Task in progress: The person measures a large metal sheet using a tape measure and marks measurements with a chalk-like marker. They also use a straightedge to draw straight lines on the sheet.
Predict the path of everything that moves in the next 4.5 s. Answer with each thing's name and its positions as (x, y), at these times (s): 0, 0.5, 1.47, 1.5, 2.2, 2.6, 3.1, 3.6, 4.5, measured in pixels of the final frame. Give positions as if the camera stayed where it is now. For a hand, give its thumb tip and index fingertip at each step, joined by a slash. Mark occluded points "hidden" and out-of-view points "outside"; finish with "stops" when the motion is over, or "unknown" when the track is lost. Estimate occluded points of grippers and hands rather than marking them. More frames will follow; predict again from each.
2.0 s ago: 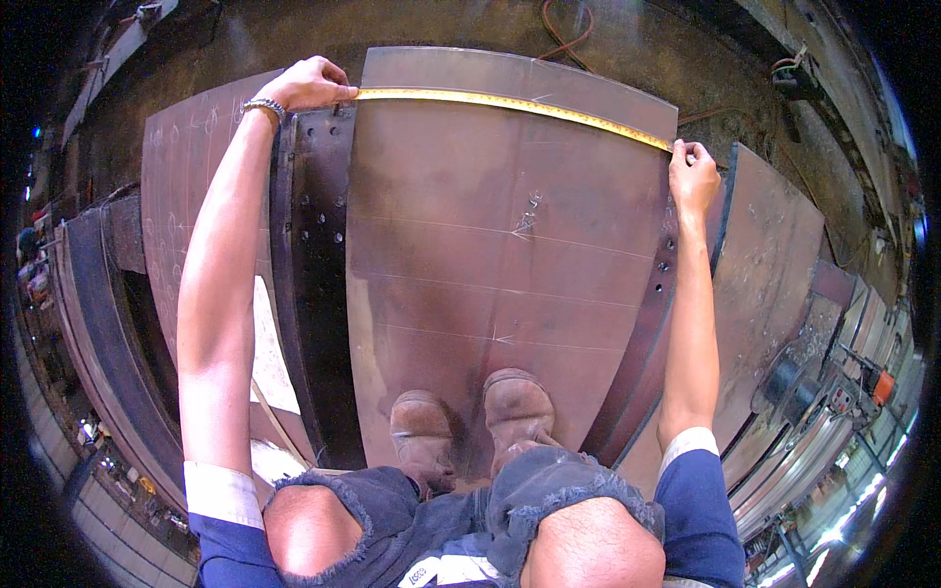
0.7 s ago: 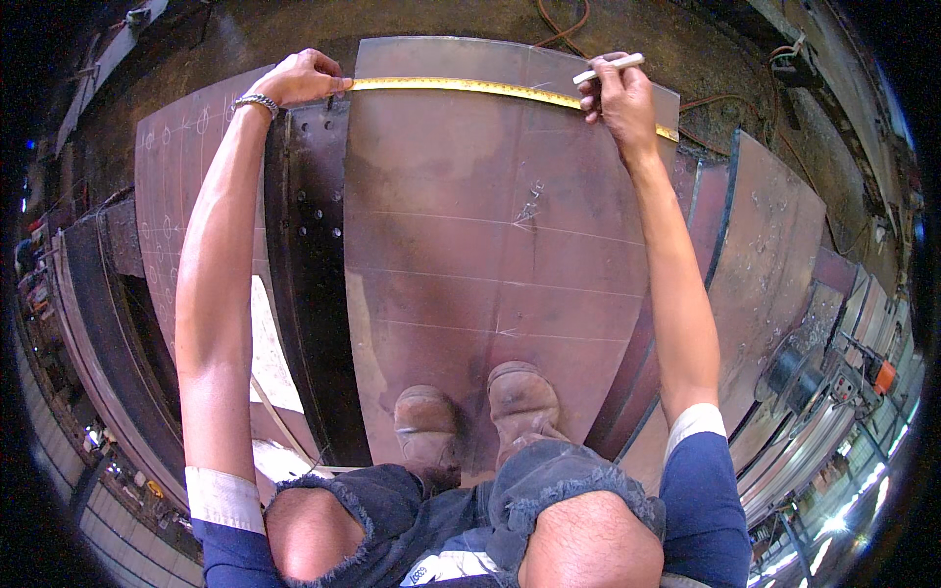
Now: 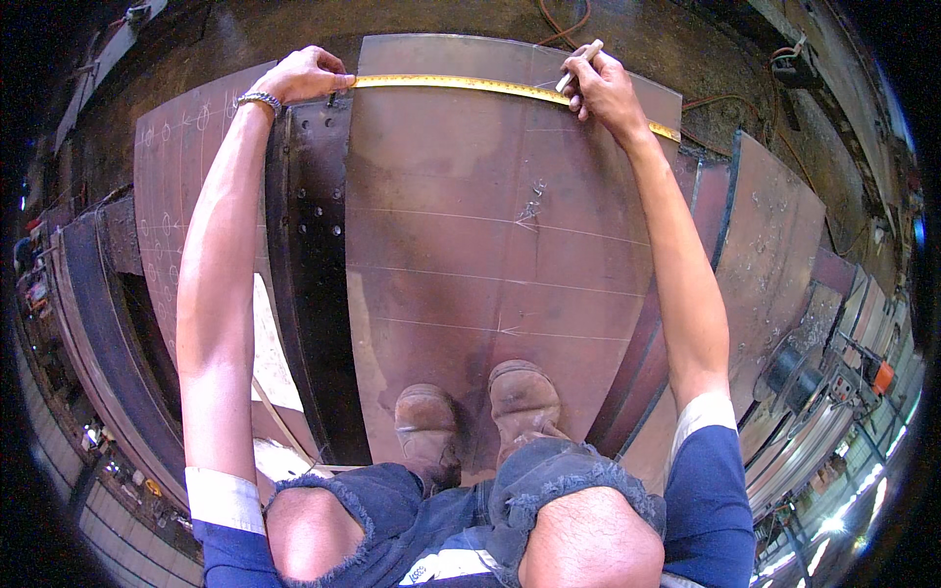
white chalk marker: (579, 66) (553, 60) (551, 61) (551, 62) (552, 61) (553, 61) (552, 61) (547, 58) (558, 63)
right hand: (569, 58)/(564, 71) (544, 56)/(542, 67) (537, 56)/(540, 70) (537, 56)/(539, 70) (538, 57)/(540, 71) (538, 56)/(540, 72) (537, 56)/(539, 72) (533, 57)/(540, 70) (548, 54)/(547, 69)

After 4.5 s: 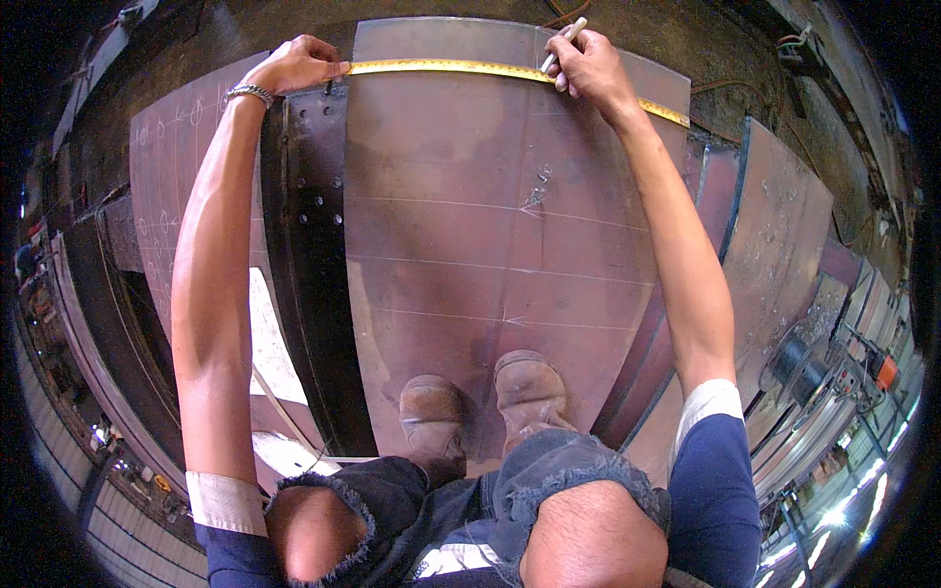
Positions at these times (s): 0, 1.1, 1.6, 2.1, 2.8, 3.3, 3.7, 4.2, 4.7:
yellow tape measure: (504, 71) (508, 71) (506, 70) (505, 70) (504, 42) (219, 161) (288, 178) (444, 218) (563, 240)
white chalk marker: (563, 46) (619, 13) (680, 66) (701, 87) (753, 145) (823, 213) (801, 261) hidden hidden
left hand: (348, 63)/(329, 69) (349, 64)/(327, 70) (351, 66)/(332, 72) (349, 69)/(326, 65) (339, 57)/(325, 64) (191, 93)/(220, 108) (252, 123)/(266, 131) (454, 173)/(450, 162) (470, 148)/(470, 145)
right hand: (552, 36)/(551, 52) (597, 3)/(603, 10) (667, 52)/(666, 58) (690, 73)/(686, 80) (751, 128)/(739, 127) (830, 196)/(813, 181) (809, 249)/(793, 234) (614, 234)/(601, 215) (544, 252)/(548, 196)

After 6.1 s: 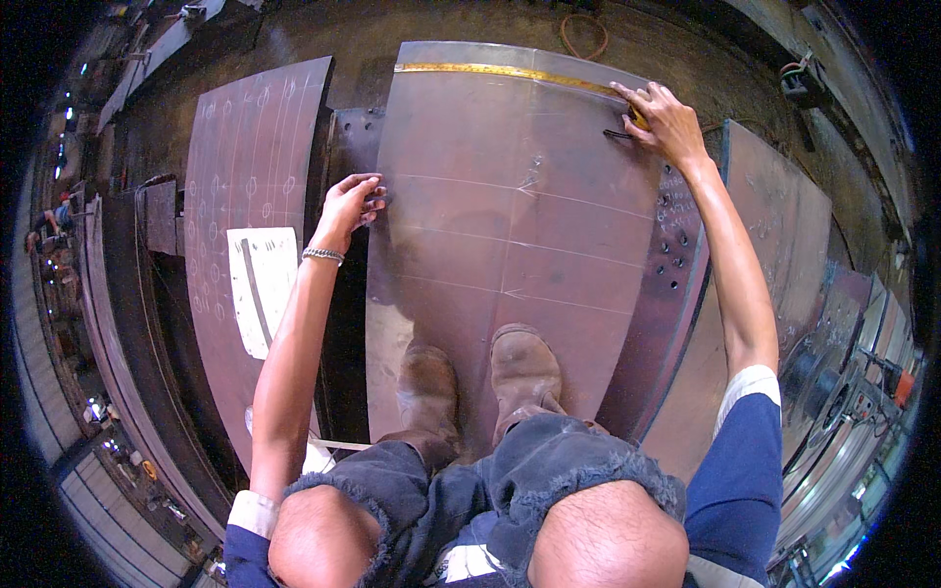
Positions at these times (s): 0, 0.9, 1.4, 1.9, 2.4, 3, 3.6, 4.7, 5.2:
yellow tape measure: (640, 116) (636, 134) (637, 321) (616, 317) (607, 317) (604, 322) (604, 321) (602, 320) (613, 308)
left hand: (373, 179)/(379, 179) (361, 181)/(366, 180) (339, 219)/(342, 220) (368, 242)/(357, 239) (369, 265)/(363, 259) (371, 262)/(364, 258) (371, 261)/(363, 257) (369, 262)/(363, 257) (337, 239)/(340, 233)
right hand: (629, 118)/(615, 79) (619, 138)/(617, 104) (621, 329)/(619, 300) (599, 322)/(598, 293) (592, 321)/(589, 290) (593, 323)/(591, 290) (593, 323)/(592, 292) (592, 322)/(593, 291) (588, 306)/(603, 271)

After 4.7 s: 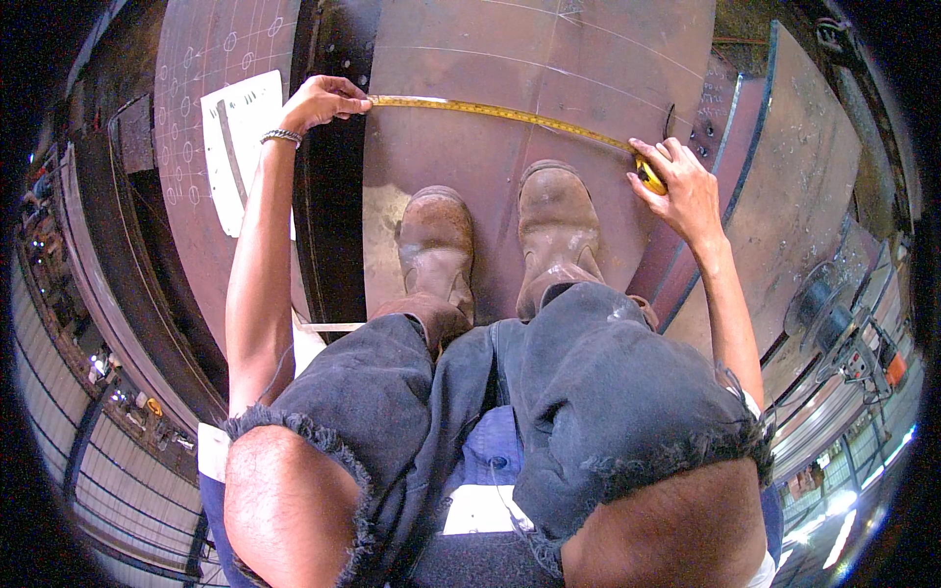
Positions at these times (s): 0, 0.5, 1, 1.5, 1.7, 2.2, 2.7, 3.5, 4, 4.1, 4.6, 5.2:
yellow tape measure: (648, 175) (670, 156) (524, 183) (500, 178) (500, 178) (496, 187) (504, 192) (534, 193) (666, 187) (662, 180) (674, 187) (672, 190)
left hand: (369, 104)/(362, 101) (333, 73)/(335, 72) (277, 76)/(291, 71) (244, 141)/(253, 138) (305, 128)/(314, 131) (334, 118)/(342, 120) (494, 149)/(488, 165) (374, 100)/(382, 101) (382, 85)/(376, 79) (376, 86)/(369, 82) (372, 96)/(370, 93) (372, 95)/(369, 92)
right hand: (636, 176)/(639, 142) (643, 148)/(658, 115) (492, 194)/(510, 122) (479, 185)/(483, 150) (494, 183)/(494, 163) (484, 191)/(493, 167) (498, 147)/(502, 135) (516, 211)/(520, 167) (654, 201)/(657, 160) (650, 196)/(653, 154) (660, 200)/(665, 157) (659, 201)/(666, 160)

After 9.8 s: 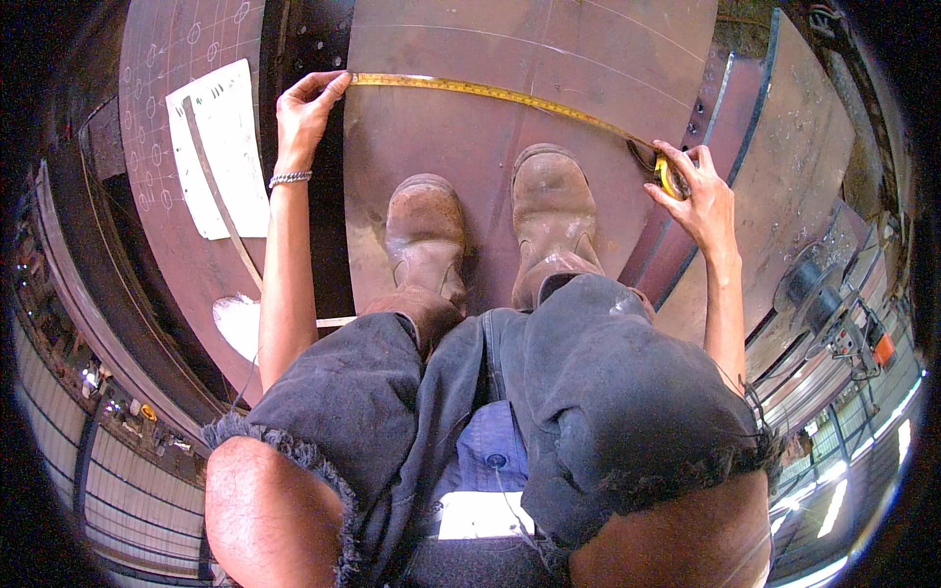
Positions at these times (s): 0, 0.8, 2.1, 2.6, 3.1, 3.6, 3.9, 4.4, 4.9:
yellow tape measure: (669, 176) (672, 179) (388, 81) (395, 89) (397, 86) (397, 87) (394, 86) (379, 83) (378, 83)
left hand: (348, 77)/(345, 76) (350, 77)/(347, 75) (419, 99)/(411, 49) (429, 107)/(418, 61) (431, 107)/(423, 61) (431, 105)/(423, 60) (428, 102)/(420, 58) (415, 87)/(399, 54) (411, 87)/(394, 55)
right hand: (654, 187)/(662, 143) (654, 187)/(664, 144) (545, 93)/(570, 53) (536, 98)/(567, 51) (535, 81)/(577, 48) (531, 101)/(560, 56) (533, 85)/(564, 57) outside outside

